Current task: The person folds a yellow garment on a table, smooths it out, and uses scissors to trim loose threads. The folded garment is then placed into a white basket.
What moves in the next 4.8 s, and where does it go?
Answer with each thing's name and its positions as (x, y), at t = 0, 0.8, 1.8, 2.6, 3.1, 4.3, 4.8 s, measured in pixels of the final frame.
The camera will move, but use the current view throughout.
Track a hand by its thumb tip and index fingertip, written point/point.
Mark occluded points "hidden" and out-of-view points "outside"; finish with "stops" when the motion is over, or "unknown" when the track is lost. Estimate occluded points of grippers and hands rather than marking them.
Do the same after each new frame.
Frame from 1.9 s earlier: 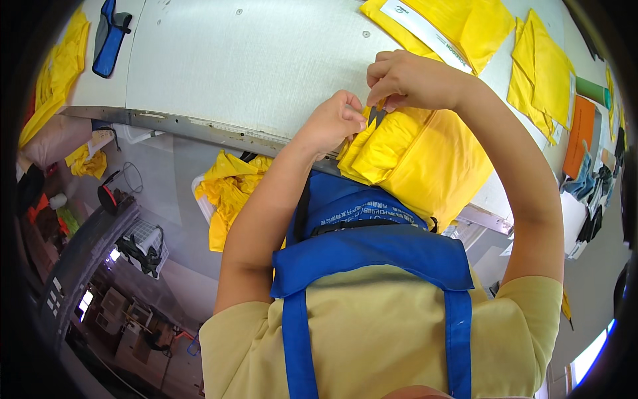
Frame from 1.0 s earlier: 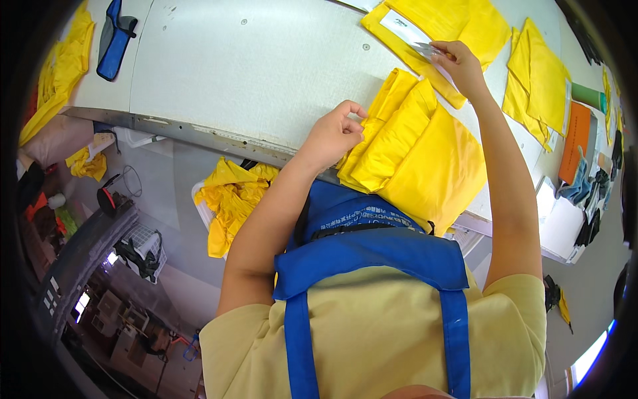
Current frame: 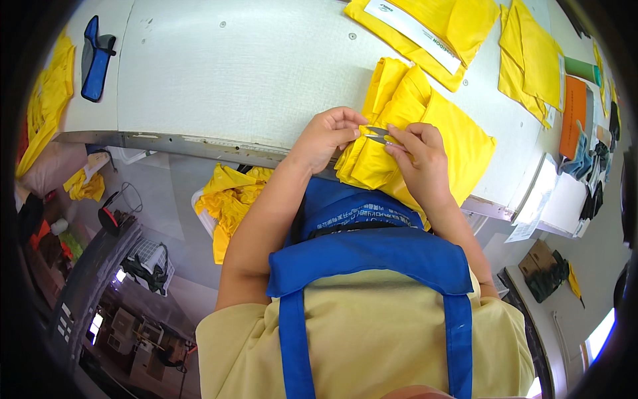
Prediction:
folded yellow garment in its zip pouch: (414, 140) (415, 137) (418, 140) (414, 151) (427, 160) (427, 158) (420, 156)
small metal thread snips: (385, 137) (386, 135) (381, 144) (473, 89) stops
left hand: (359, 133)/(364, 123) (360, 132)/(361, 122) (358, 140)/(349, 126) (387, 128)/(378, 113) (406, 150)/(397, 125) (390, 121)/(392, 113) (380, 88)/(377, 80)
right hand: (392, 150)/(393, 131) (396, 143)/(399, 128) (385, 156)/(389, 141) (410, 96)/(414, 71) (436, 138)/(429, 92) (445, 111)/(440, 82) (416, 106)/(408, 87)

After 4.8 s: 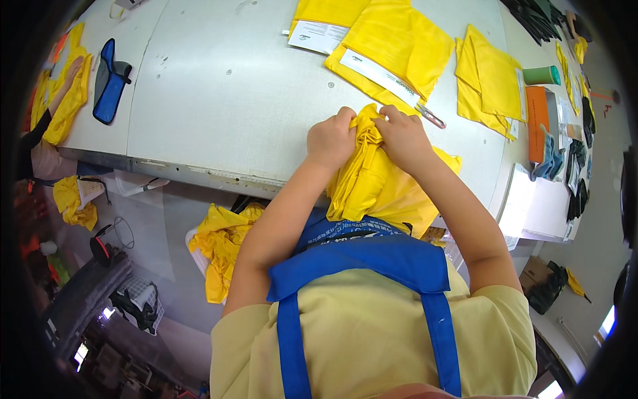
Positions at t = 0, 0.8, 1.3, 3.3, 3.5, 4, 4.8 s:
folded yellow garment in its zip pouch: (391, 178) (387, 173) (385, 171) (388, 172) (391, 171) (384, 166) (390, 161)
left hand: (353, 125)/(350, 118) (362, 131)/(359, 126) (334, 177)/(336, 176) (356, 135)/(351, 134) (359, 139)/(354, 137) (370, 147)/(367, 143) (366, 153)/(360, 147)
right hand: (383, 137)/(376, 123) (368, 119)/(388, 108) (376, 151)/(386, 126) (373, 115)/(380, 84) (377, 157)/(383, 128) (384, 165)/(392, 142) (360, 197)/(361, 192)

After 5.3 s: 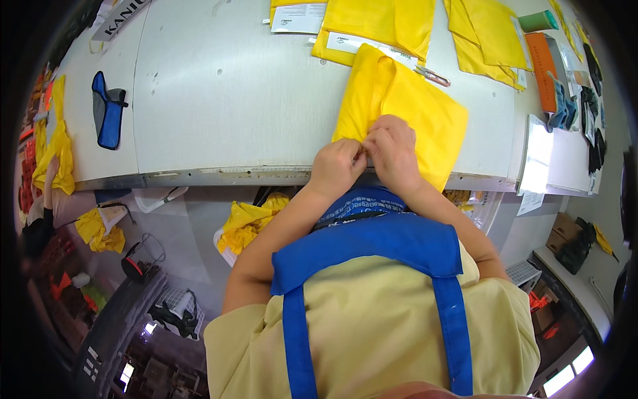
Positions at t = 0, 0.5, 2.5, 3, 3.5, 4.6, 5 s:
folded yellow garment in its zip pouch: (401, 115) (396, 128) (446, 218) (444, 238) (444, 238) (452, 226) (469, 245)
left hand: (363, 157)/(358, 154) (352, 178)/(346, 176) unknown
right hand: (370, 142)/(373, 137) (370, 93)/(374, 87) (465, 230)/(468, 227) (436, 246)/(437, 242) (432, 249)/(424, 245) (453, 240)/(451, 239) (473, 268)/(476, 272)

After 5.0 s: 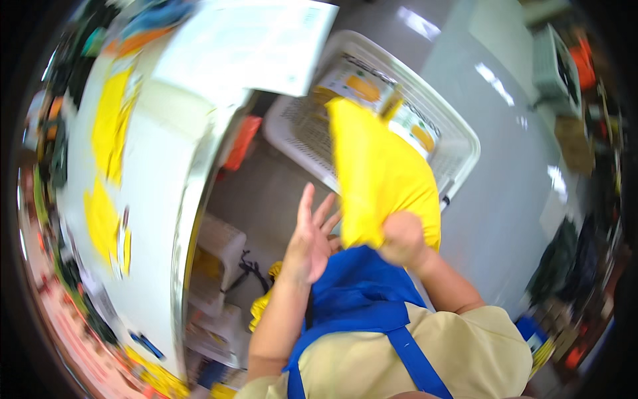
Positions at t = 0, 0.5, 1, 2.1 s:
folded yellow garment in its zip pouch: (384, 180) (178, 267) (169, 235) (103, 250)
left hand: (313, 231)/(311, 191) (147, 331)/(140, 279) (142, 285)/(140, 254) (93, 307)/(91, 310)
right hand: (380, 230)/(387, 232) (114, 273)/(104, 267) (152, 279)/(153, 272) (112, 294)/(98, 286)

